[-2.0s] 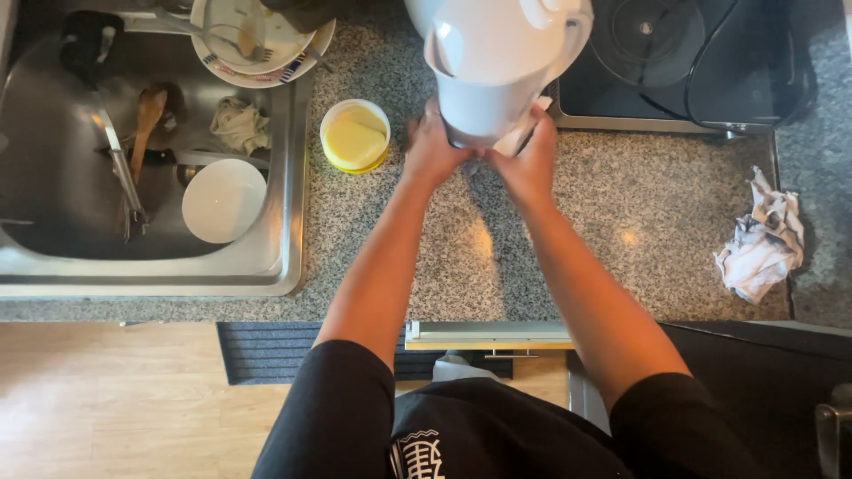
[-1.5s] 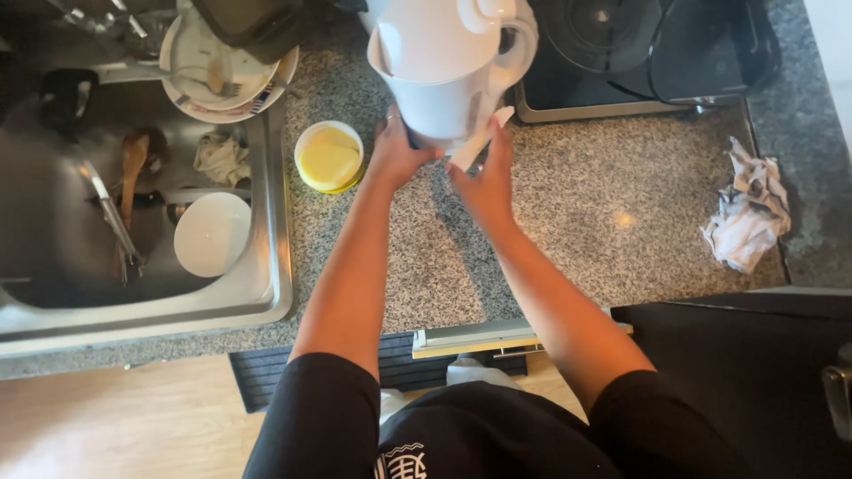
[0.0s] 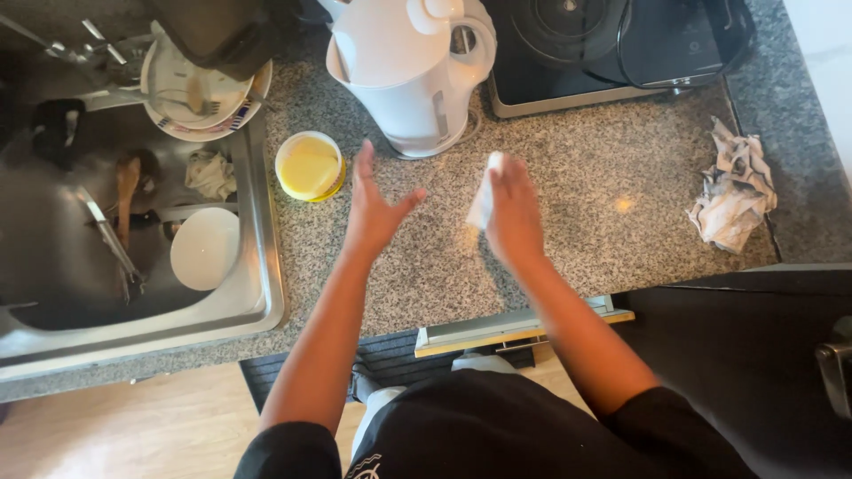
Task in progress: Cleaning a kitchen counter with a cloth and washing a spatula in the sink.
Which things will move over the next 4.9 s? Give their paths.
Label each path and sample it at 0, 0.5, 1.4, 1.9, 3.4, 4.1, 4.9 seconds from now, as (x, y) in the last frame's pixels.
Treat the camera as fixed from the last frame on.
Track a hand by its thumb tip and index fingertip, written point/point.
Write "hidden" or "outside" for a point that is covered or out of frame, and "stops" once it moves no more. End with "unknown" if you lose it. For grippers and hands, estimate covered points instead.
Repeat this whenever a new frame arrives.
white electric kettle: (406, 77) (398, 62) (403, 68) (382, 79) (389, 68) (395, 73) (399, 72)
folded white paper towel: (483, 197) (527, 203) stops
grey kettle power cord: (475, 125) (463, 117) (457, 139) (451, 149) (504, 198) (457, 151) (570, 160)
left hand: (426, 195)/(364, 143) (425, 144)/(362, 88) (417, 156)/(354, 103) (421, 164)/(369, 120) (412, 149)/(351, 109) (418, 151)/(358, 111) (421, 158)/(369, 116)
right hand: (498, 210)/(491, 172) (446, 135)/(460, 89) (444, 134)/(464, 82) (449, 135)/(458, 87) (551, 162)/(537, 146) (434, 172)/(454, 176) (491, 165)/(499, 171)

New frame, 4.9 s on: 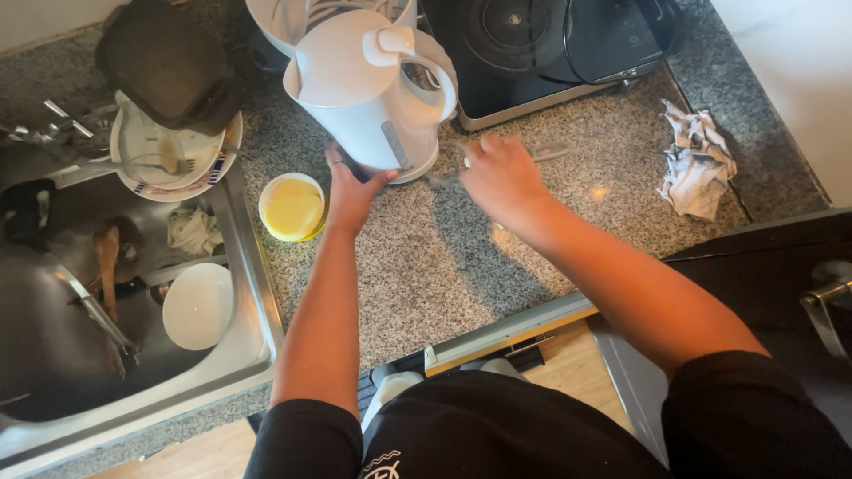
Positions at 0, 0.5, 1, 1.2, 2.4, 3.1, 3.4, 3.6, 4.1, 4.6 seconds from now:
grey kettle power cord: (539, 154) (529, 142) (458, 198) (439, 180) (457, 147) (451, 188) (452, 198) (461, 208) (461, 204) (455, 157)
left hand: (401, 173)/(346, 140) (399, 173)/(344, 142) (398, 168)/(338, 137) (397, 172)/(340, 141) (452, 147)/(460, 152) (442, 147)/(451, 150) (439, 144)/(448, 146) (438, 145)/(445, 145) (435, 147)/(447, 149) (444, 147)/(451, 148)
right hand: (468, 170)/(476, 175) (459, 163)/(473, 166) (465, 163)/(473, 167) (468, 156)/(472, 155) (455, 146)/(453, 141) (458, 235)/(470, 216) (453, 243)/(449, 248) (489, 263)/(486, 295) (528, 243)/(528, 239) (475, 117)/(481, 112)

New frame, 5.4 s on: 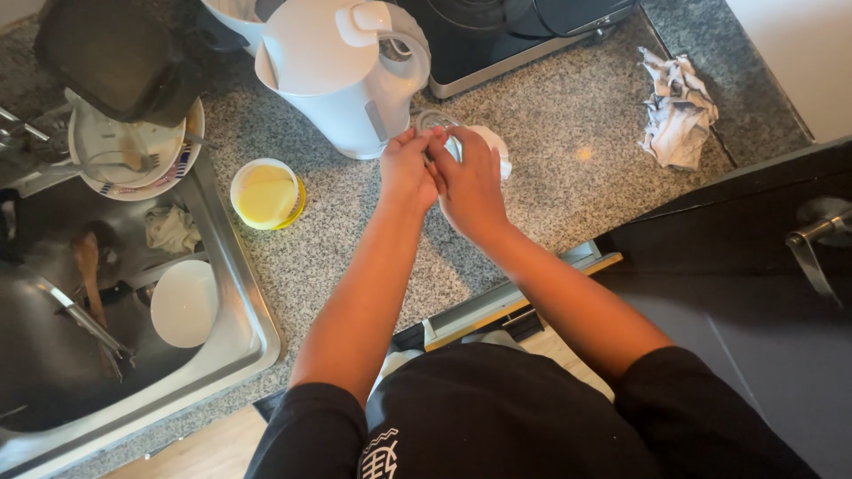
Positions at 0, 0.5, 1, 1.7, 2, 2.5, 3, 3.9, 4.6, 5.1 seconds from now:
white electric kettle: (337, 75) (337, 75) (337, 75) (331, 86) (326, 88) (334, 84) (327, 84) (326, 90) (345, 80) (347, 82)
grey kettle power cord: (433, 126) (427, 121) (433, 122) (438, 118) (413, 98) (410, 43) (412, 36) (417, 63) (418, 79) (422, 86)
left hand: (424, 130)/(412, 126) (422, 124)/(407, 123) (435, 141)/(408, 142) (382, 156)/(293, 138) (377, 161)/(303, 141) (380, 157)/(308, 143) (378, 159)/(300, 145) (377, 164)/(305, 150) (400, 151)/(317, 141) (396, 157)/(320, 140)
right hand: (431, 167)/(428, 139) (439, 158)/(423, 125) (457, 152)/(437, 135) (451, 129)/(443, 107) (427, 83)/(415, 70) (411, 2)/(398, 8) outside (410, 46)/(404, 28) (411, 77)/(417, 65) (424, 77)/(442, 52)

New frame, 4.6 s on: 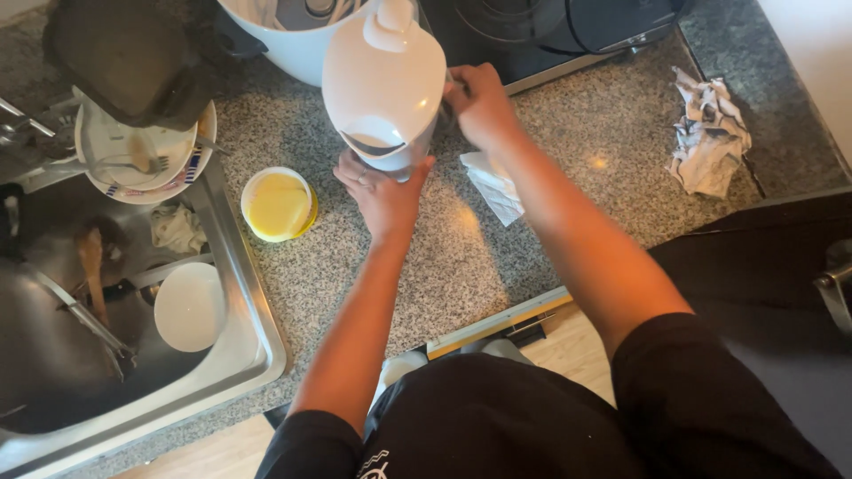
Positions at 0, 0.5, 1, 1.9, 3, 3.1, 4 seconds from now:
white electric kettle: (385, 90) (383, 91) (385, 91) (393, 105) (387, 110) stops
grey kettle power cord: (453, 88) (455, 95) (464, 101) (461, 122) (469, 115) (467, 118) (467, 95)
left hand: (430, 160)/(348, 148) (425, 166)/(350, 147) (418, 183)/(351, 139) (433, 195)/(360, 142) (436, 196)/(365, 163) (435, 195)/(362, 162) (434, 185)/(359, 162)
right hand: (446, 86)/(451, 74) (458, 86)/(477, 61) (461, 120)/(475, 88) (455, 138)/(461, 136) (481, 128)/(493, 113) (483, 131)/(499, 111) (446, 3)/outside

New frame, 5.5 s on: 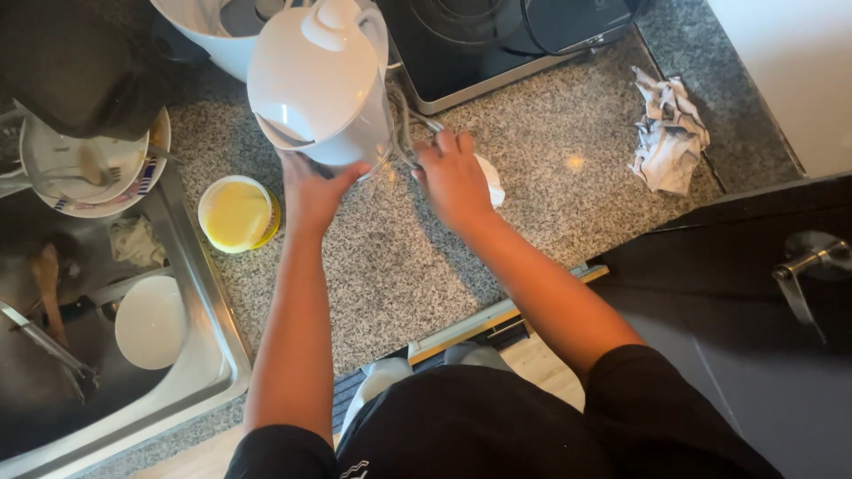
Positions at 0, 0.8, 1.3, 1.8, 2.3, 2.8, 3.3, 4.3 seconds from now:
white electric kettle: (322, 88) (297, 77) (297, 80) (286, 83) (298, 86) (326, 111) stops
folded white paper towel: (490, 182) (490, 182) (490, 182) (490, 182) (490, 182) (474, 175) (479, 169) (582, 72)
grey kettle power cord: (405, 130) (414, 141) (403, 139) (408, 145) (415, 142) (446, 126) stops
left hand: (376, 170)/(298, 132) (330, 176)/(291, 117) (335, 175)/(293, 120) (312, 185)/(280, 120) (324, 182)/(284, 119) (340, 195)/(291, 164) (360, 217)/(331, 192) (355, 284)/(334, 261)
right hand: (416, 177)/(420, 155) (422, 181)/(421, 138) (414, 180)/(419, 135) (419, 183)/(427, 120) (423, 186)/(437, 108) (475, 152)/(486, 122) (483, 153)/(495, 130) (564, 104)/(577, 71)

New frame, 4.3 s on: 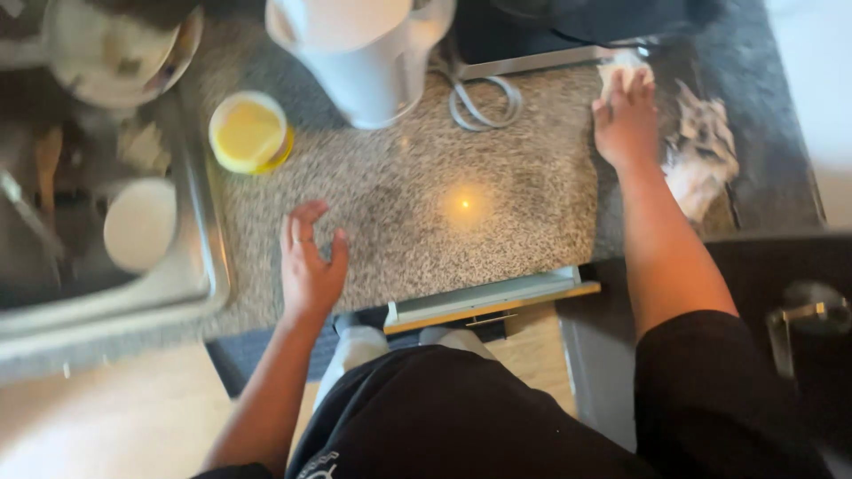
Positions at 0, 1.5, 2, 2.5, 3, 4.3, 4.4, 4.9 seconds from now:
folded white paper towel: (623, 75) (202, 54) (245, 285) (316, 255) (125, 309) (71, 163) (74, 173) (121, 286)
yellow dish soap tub with sponge: (250, 133) (57, 226) (215, 164) (264, 149) stops
left hand: (339, 235)/(323, 207) (149, 256)/(70, 214) (253, 203)/(191, 160) (240, 230)/(152, 175) (55, 308)/(28, 303) (40, 297)/(30, 294) (45, 296)/(34, 292) (22, 310)/(14, 292)
right hand: (596, 106)/(619, 74) (260, 91)/(235, 50) (299, 293)/(284, 268) (343, 237)/(339, 223) (189, 320)/(180, 283) (154, 161)/(128, 148) (165, 172)/(133, 160) (170, 293)/(167, 277)

